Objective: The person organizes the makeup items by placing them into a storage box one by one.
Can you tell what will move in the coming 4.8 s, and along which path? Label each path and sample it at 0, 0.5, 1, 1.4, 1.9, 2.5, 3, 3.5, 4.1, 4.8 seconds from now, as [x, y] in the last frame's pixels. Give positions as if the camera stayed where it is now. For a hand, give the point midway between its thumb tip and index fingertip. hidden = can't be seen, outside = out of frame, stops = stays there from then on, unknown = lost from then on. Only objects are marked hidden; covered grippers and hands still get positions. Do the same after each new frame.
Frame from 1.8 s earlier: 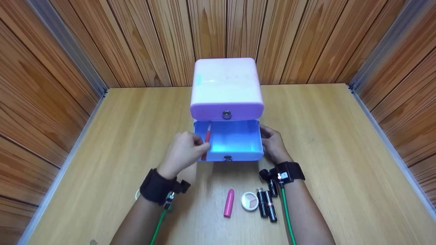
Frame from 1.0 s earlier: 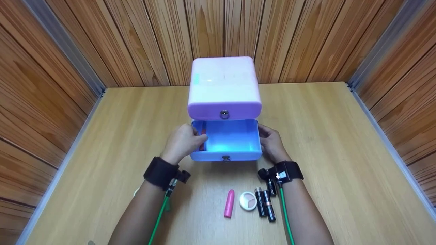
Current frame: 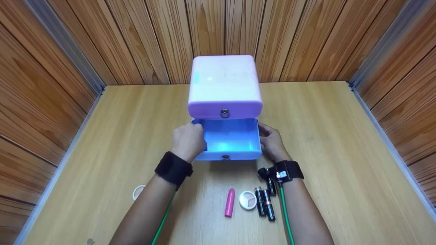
pink lipstick tube: [230, 203] [230, 203] [230, 203] [230, 203] [230, 203] [232, 197] [233, 197] [233, 192] [226, 174] [218, 147]
left hand: [201, 140] [202, 139] [213, 151] [221, 171] [231, 187] [237, 197] [234, 198] [238, 190] [234, 171] [225, 144]

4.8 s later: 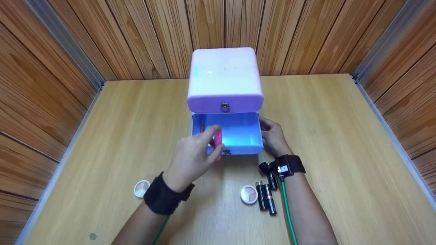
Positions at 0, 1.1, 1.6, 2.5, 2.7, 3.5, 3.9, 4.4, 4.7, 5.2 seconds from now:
pink lipstick tube: [218, 142] [210, 127] [210, 132] hidden hidden [206, 140] stops
left hand: [225, 138] [215, 126] [212, 134] [210, 139] [211, 139] [206, 125] [185, 135] [176, 163] [176, 176] [176, 181]

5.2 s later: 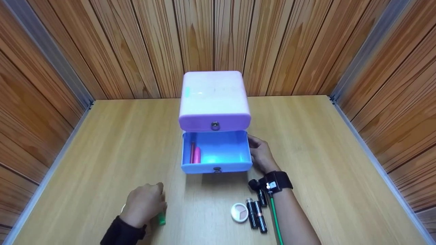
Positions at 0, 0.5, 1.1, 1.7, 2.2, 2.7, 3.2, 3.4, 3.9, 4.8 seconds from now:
green makeup tube: [162, 217] [166, 204] [172, 190] [178, 173] [190, 158] [200, 146] [204, 142] [205, 144] [205, 148] [205, 151]
left hand: [166, 200] [172, 192] [177, 180] [184, 163] [197, 150] [204, 138] [209, 136] [211, 138] [210, 143] [205, 152]

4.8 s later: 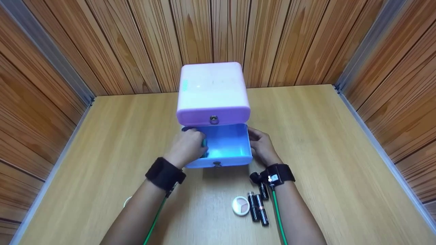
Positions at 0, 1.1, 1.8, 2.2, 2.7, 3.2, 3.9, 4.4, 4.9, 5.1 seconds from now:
left hand: [205, 146] [206, 145] [202, 146] [195, 159] [185, 176] [169, 187] [160, 203] [158, 206] [165, 190] [165, 185]

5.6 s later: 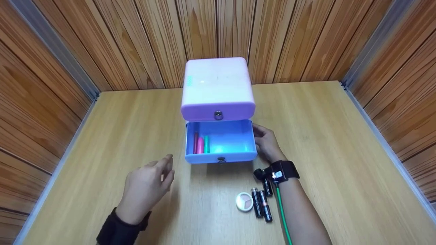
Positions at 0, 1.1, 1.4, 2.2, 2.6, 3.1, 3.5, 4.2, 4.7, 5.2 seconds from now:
beige concealer tube: [168, 170] [199, 142] [205, 135] [215, 134] [215, 137] [214, 141] [214, 145] [214, 147] [212, 145] [212, 145]
left hand: [174, 164] [206, 138] [211, 130] [221, 130] [219, 134] [217, 139] [213, 141] [214, 140] [224, 142] [240, 170]

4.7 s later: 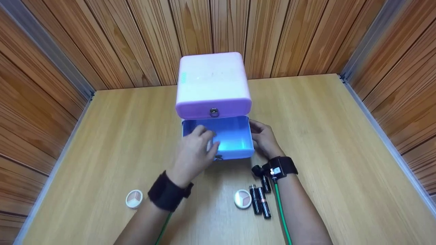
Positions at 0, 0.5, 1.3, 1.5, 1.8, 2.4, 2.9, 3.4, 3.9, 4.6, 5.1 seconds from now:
black lipstick with silver end: [255, 200] [255, 200] [254, 200] [255, 200] [255, 201] [251, 190] [243, 174] [226, 144] [220, 136] [217, 141] [216, 142]
left hand: [221, 140] [237, 168] [262, 196] [262, 198] [262, 199] [258, 190] [250, 174] [234, 148] [228, 138] [225, 144] [222, 146]

